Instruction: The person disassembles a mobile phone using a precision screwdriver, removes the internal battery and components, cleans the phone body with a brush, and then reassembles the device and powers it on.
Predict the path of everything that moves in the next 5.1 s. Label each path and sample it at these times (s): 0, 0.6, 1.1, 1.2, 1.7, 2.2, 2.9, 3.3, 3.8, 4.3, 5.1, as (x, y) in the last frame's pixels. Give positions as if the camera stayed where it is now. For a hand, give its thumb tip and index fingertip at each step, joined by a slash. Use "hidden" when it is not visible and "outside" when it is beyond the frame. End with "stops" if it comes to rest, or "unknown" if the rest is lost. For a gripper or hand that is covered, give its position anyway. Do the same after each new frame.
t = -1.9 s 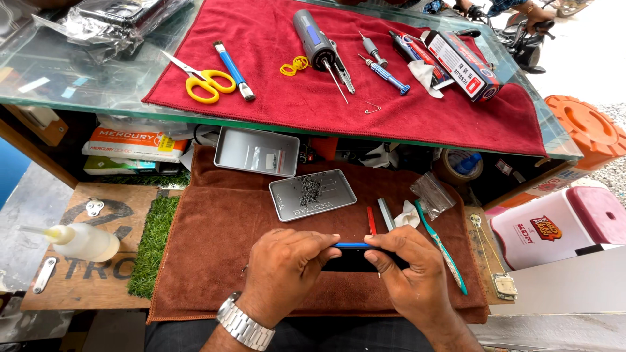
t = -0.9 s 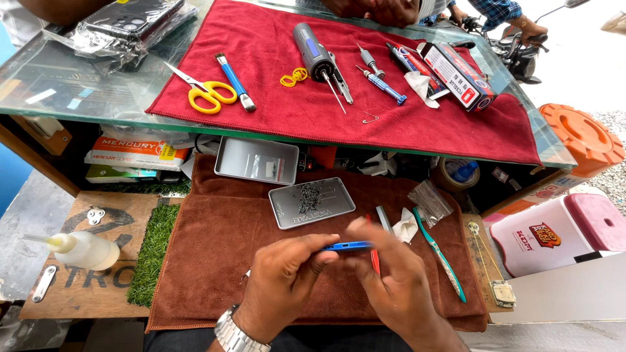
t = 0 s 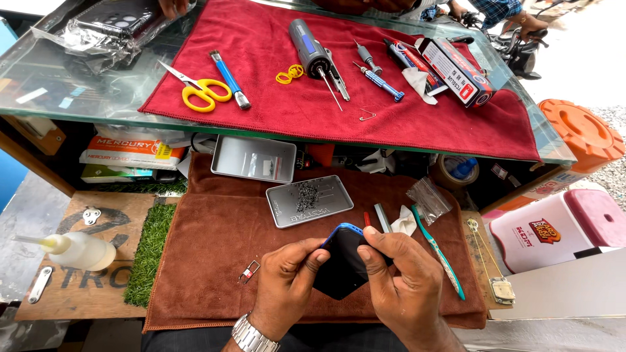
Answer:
blue smartphone: (342, 260) (345, 259) (330, 268) (329, 281) (330, 276) (341, 246) (344, 248) (347, 249) stops
left hand: (330, 250)/(331, 240) (324, 258)/(321, 240) (297, 240)/(303, 223) (308, 251)/(313, 235) (319, 243)/(316, 208) (320, 254)/(318, 218) (320, 257)/(322, 227) (325, 262)/(327, 231) (324, 260)/(325, 230) (324, 260)/(326, 230) (327, 264)/(328, 231)
right hand: (363, 249)/(367, 232) (370, 262)/(374, 239) (360, 293)/(359, 267) (372, 293)/(334, 279) (357, 259)/(307, 279) (367, 236)/(325, 242) (370, 239)/(325, 249) (371, 236)/(325, 245) (371, 240)/(326, 249) stops

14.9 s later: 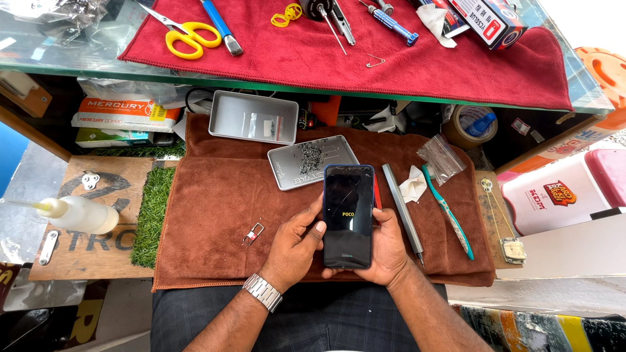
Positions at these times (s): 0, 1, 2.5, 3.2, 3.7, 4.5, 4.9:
blue smartphone: (348, 216) (346, 215) (329, 237) (313, 236) stops
teal and white toothbrush: (450, 212) (450, 212) (450, 212) (395, 237) (377, 245) (374, 237) (375, 238)
left hand: (324, 225)/(326, 193) (325, 224)/(326, 192) (351, 264)/(330, 196) (354, 246)/(332, 199) stops
right hand: (375, 206)/(331, 209) (375, 204)/(331, 207) (418, 221)/(420, 198) (387, 249)/(377, 216) (370, 254)/(361, 220) (363, 244)/(358, 214) (362, 248)/(358, 217)

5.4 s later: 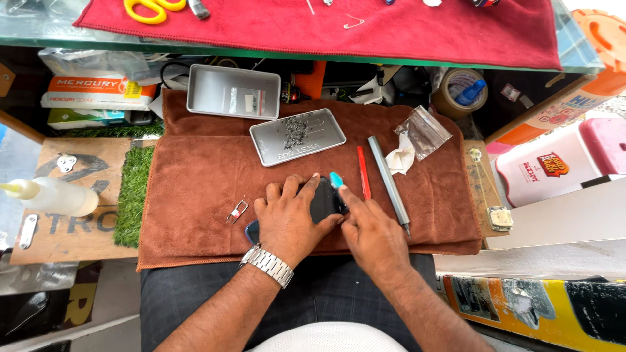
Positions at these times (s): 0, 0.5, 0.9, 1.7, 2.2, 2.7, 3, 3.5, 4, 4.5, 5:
blue smartphone: (297, 213) (296, 214) (296, 211) (298, 212) (297, 212) (300, 218) (278, 201) (154, 191) (217, 201) (280, 218) (283, 221)
teal and white toothbrush: (354, 210) (352, 214) (359, 209) (356, 216) (358, 218) (409, 174) (406, 184) stops
small SIM card tray: (238, 210) (238, 210) (238, 210) (238, 210) (238, 210) (238, 210) (235, 214) (231, 220) (309, 196) (348, 183) (326, 195)
left hand: (338, 222)/(316, 177) (338, 223)/(316, 176) (338, 223)/(317, 177) (341, 223)/(318, 175) (342, 220)/(317, 175) (318, 247)/(293, 181) (288, 245)/(257, 181) (71, 197)/(161, 168) (153, 182)/(233, 175) (283, 206)/(295, 218) (286, 210)/(292, 221)
right hand: (350, 220)/(344, 192) (350, 221)/(344, 190) (352, 221)/(347, 190) (358, 225)/(347, 194) (356, 232)/(347, 200) (410, 178)/(415, 157) (350, 174)/(350, 161) (244, 218)/(234, 211) (313, 203)/(311, 196) (355, 185)/(350, 177) (334, 197)/(321, 193)

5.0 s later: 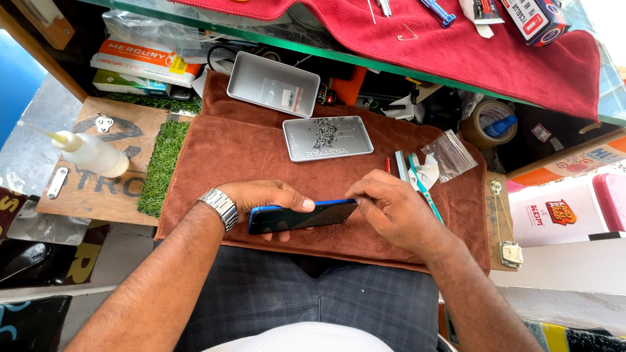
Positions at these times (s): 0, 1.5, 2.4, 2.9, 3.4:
left hand: (310, 206)/(309, 219) (308, 216)/(312, 221) (309, 214)/(306, 224) (309, 223)/(314, 228) (304, 214)/(300, 224)
right hand: (360, 202)/(348, 196) (351, 205)/(350, 204) (351, 200)/(350, 197) (359, 205)/(358, 206) (353, 199)/(354, 197)

